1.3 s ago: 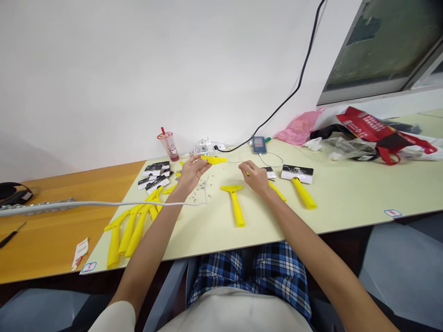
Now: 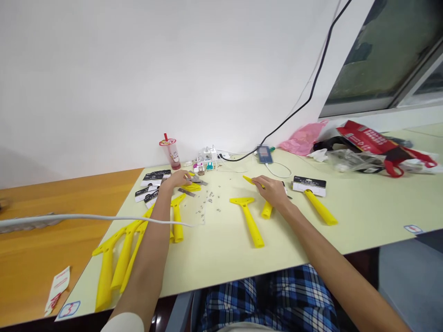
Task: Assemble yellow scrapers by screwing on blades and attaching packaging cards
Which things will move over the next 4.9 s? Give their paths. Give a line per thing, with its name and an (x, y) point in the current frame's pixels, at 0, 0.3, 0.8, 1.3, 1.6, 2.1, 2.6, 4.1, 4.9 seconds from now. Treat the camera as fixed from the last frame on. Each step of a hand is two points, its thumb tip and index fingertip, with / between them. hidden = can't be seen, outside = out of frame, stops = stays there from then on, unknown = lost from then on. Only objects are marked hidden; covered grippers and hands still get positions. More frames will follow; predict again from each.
yellow clamp plate: (250, 181) (249, 182) (249, 181) (251, 180) (252, 180) (256, 176) (253, 178) (244, 196) (242, 202)
metal scraper blade: hidden hidden hidden hidden (235, 173) (241, 195) (243, 198) (241, 200) hidden
right hand: (256, 181)/(250, 182) (255, 181)/(249, 181) (254, 181)/(249, 181) (255, 180)/(251, 180) (257, 180)/(252, 180) (260, 176)/(255, 176) (258, 177)/(253, 178) (245, 193)/(245, 194) (250, 207)/(248, 211)

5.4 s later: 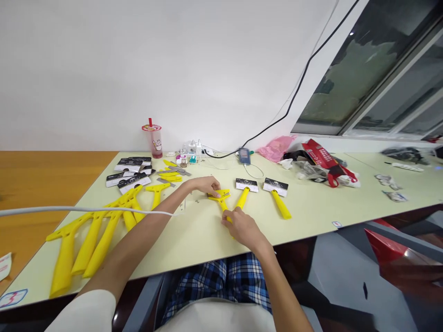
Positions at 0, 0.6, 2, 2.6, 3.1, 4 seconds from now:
yellow scraper handle: (224, 208) (227, 210) (224, 206) (227, 209) (226, 206) (231, 198)
yellow clamp plate: (221, 193) (222, 196) (220, 188) (222, 192) (223, 188) (224, 180)
yellow scraper with packaging card: (244, 194) (244, 194) (246, 190) (253, 193) (266, 195) (266, 195)
left hand: (219, 199)/(218, 195) (223, 195)/(221, 196) (225, 188)/(222, 187) (226, 191)/(223, 191) (223, 191)/(224, 187) (222, 182)/(222, 180)
right hand: (224, 220)/(223, 222) (226, 220)/(225, 220) (230, 197)/(228, 199) (246, 189)/(246, 189) (227, 180)/(229, 181) (226, 177)/(231, 182)

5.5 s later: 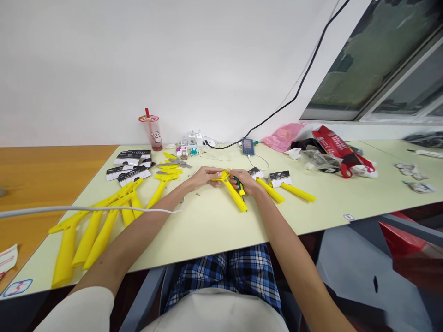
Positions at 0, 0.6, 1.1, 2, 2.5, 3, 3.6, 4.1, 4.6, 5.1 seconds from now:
yellow scraper handle: (233, 191) (232, 193) (233, 194) (233, 191) (234, 189) (237, 185) (240, 175) (233, 178) stops
left hand: (223, 176)/(226, 171) (223, 177)/(224, 173) (223, 177)/(221, 176) (223, 172)/(220, 176) (226, 165)/(225, 165) (225, 166)/(224, 168) (222, 153)/(226, 165) (224, 168)/(223, 164) (224, 173)/(226, 173) (229, 176)/(230, 174)
right hand: (225, 168)/(232, 176) (224, 172)/(233, 176) (224, 173)/(232, 177) (224, 172)/(231, 177) (228, 164)/(232, 171) (224, 166)/(229, 175) (231, 161)/(227, 164) (231, 164)/(227, 164) unknown

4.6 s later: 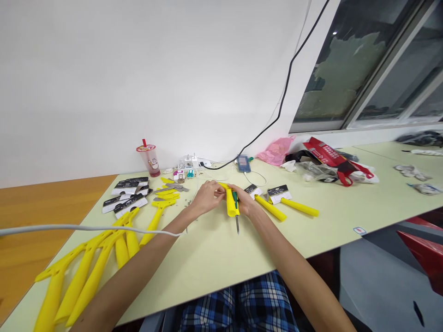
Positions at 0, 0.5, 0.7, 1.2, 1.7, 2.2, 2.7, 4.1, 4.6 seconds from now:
yellow scraper handle: (230, 199) (231, 198) (224, 200) (224, 201) (226, 202) (235, 207) (240, 208) (237, 201) (249, 269)
green and yellow screwdriver: (237, 210) (237, 211) (235, 210) (234, 211) (235, 212) (239, 203) (241, 213) (247, 210) (262, 276)
left hand: (222, 195)/(224, 194) (227, 197)/(227, 195) (226, 199)/(224, 199) (231, 203)/(224, 201) (217, 186)/(217, 188) (220, 182)/(215, 185) (219, 186)/(219, 184) (208, 218)/(202, 218) (240, 224)/(236, 237)

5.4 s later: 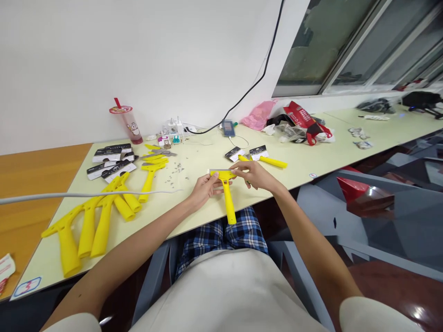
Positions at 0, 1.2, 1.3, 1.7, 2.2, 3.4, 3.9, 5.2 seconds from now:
metal scraper blade: (222, 171) (221, 171) (220, 172) (222, 171) (217, 171) (212, 168) stops
left hand: (221, 172)/(226, 175) (226, 178)/(227, 177) (226, 179)/(227, 177) (225, 179)/(225, 178) (224, 177)/(222, 178) (219, 173)/(218, 172) stops
right hand: (230, 173)/(227, 170) (229, 175)/(231, 177) (229, 174)/(231, 177) (230, 161)/(233, 165) (189, 180)/(188, 174) (222, 167)/(222, 169) (222, 173)/(223, 172) (218, 173)/(222, 171)

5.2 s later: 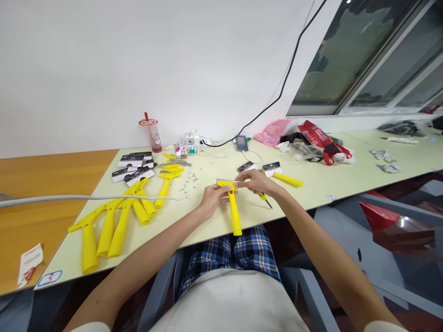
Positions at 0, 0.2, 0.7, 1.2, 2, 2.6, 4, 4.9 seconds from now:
yellow scraper handle: (234, 207) (230, 206) (228, 195) (231, 186) (202, 183) (216, 199) (214, 200) (206, 195)
metal scraper blade: (227, 181) (227, 178) (235, 173) (237, 174) (218, 157) (233, 178) (233, 179) (218, 174)
green and yellow screwdriver: (263, 196) (263, 198) (262, 204) (262, 206) (250, 163) (217, 171) (219, 168) (229, 162)
left hand: (234, 186)/(233, 185) (232, 184)/(230, 183) (237, 195)/(233, 174) (232, 196)/(242, 181) (211, 172)/(209, 159) (226, 189)/(225, 180) (224, 189)/(224, 180) (215, 182)/(212, 175)
right hand: (232, 186)/(236, 185) (231, 186)/(239, 186) (237, 179)/(246, 186) (238, 180)/(247, 188) (256, 148)/(258, 145) (222, 161)/(226, 164) (221, 162)/(226, 162) (234, 154)/(237, 153)

